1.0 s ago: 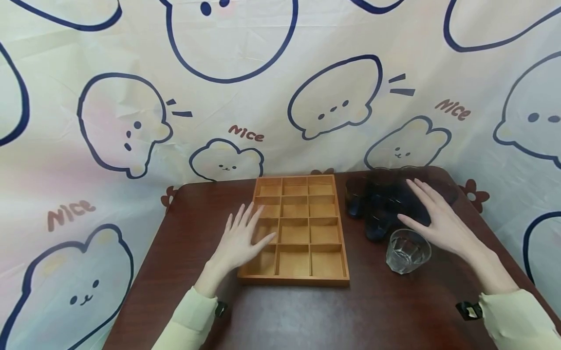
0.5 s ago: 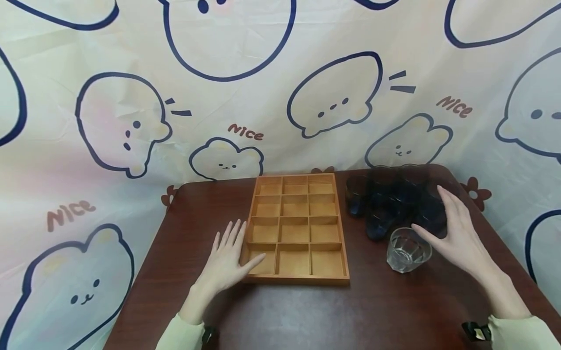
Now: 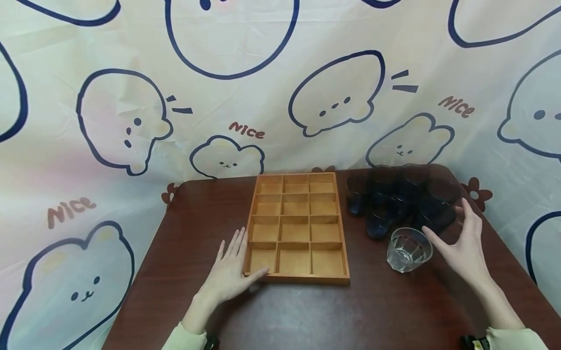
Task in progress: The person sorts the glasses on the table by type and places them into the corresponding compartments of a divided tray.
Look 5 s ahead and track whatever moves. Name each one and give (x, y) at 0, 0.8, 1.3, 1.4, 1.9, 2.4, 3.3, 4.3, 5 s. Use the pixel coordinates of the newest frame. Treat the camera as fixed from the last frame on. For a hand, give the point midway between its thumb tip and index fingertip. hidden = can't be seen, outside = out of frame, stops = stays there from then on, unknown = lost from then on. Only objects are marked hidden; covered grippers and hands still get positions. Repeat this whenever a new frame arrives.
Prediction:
dark smoked glass tumbler: (433, 215) (433, 217) (434, 218) (435, 218) (449, 222) (461, 217) (414, 192) (344, 189) (326, 176)
right hand: (440, 214) (426, 221) (424, 220) (425, 220) (437, 219) (450, 212) (403, 190) (335, 184) (319, 170)

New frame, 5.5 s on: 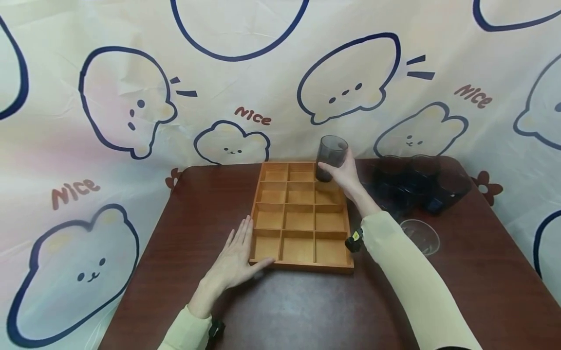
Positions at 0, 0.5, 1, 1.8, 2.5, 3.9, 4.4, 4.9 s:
right hand: (326, 153) (327, 154) (326, 158) (324, 163) (326, 159) (415, 166) (450, 174) (451, 183)

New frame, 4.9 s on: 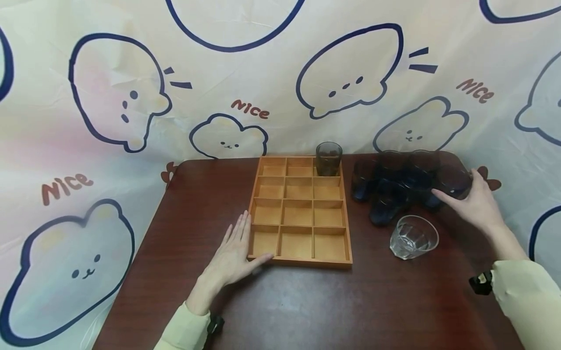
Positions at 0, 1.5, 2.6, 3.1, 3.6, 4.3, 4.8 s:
dark smoked glass tumbler: (450, 184) (447, 187) (457, 186) hidden hidden (389, 173) (344, 176)
right hand: (450, 179) (431, 189) (446, 186) unknown

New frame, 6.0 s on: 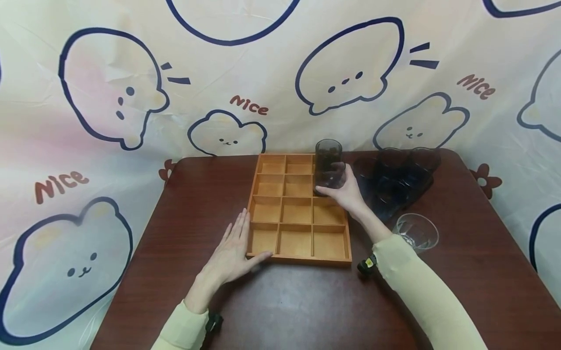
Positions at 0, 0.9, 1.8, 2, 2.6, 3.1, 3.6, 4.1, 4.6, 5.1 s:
right hand: (321, 175) (320, 179) (327, 182) (329, 190) (351, 200) (385, 196) (394, 202) (390, 202) (382, 200) (377, 200)

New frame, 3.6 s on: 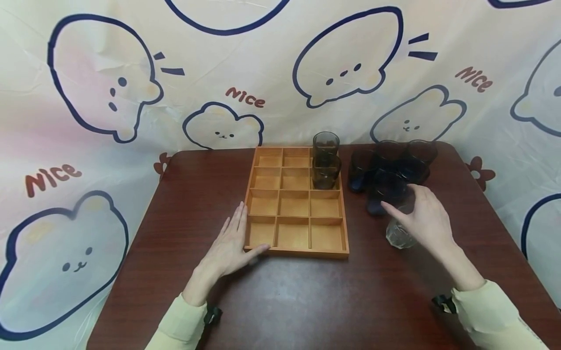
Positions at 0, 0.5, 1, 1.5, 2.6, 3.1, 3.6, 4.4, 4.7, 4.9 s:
dark smoked glass tumbler: (385, 194) (386, 194) (387, 196) (384, 195) (389, 185) (389, 178) (392, 171) (378, 167) (368, 172) (356, 177)
right hand: (391, 195) (387, 196) (379, 194) (374, 194) (377, 184) (378, 174) (388, 159) (373, 156) (358, 160) (349, 164)

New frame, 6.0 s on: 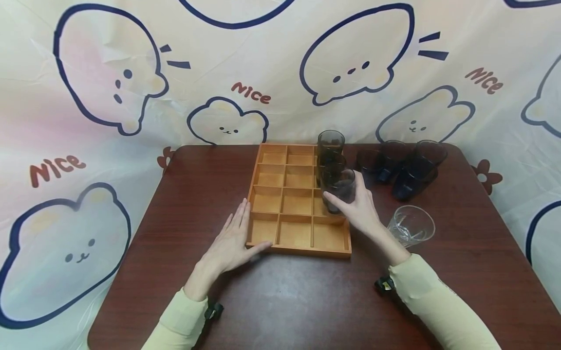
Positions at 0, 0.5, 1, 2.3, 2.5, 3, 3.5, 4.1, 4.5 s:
clear faceted glass: (411, 226) (411, 226) (411, 226) (411, 226) (416, 224) (424, 225) stops
right hand: (328, 183) (325, 190) (325, 193) (338, 196) (342, 195) (361, 190) (368, 178) (362, 173) (362, 170)

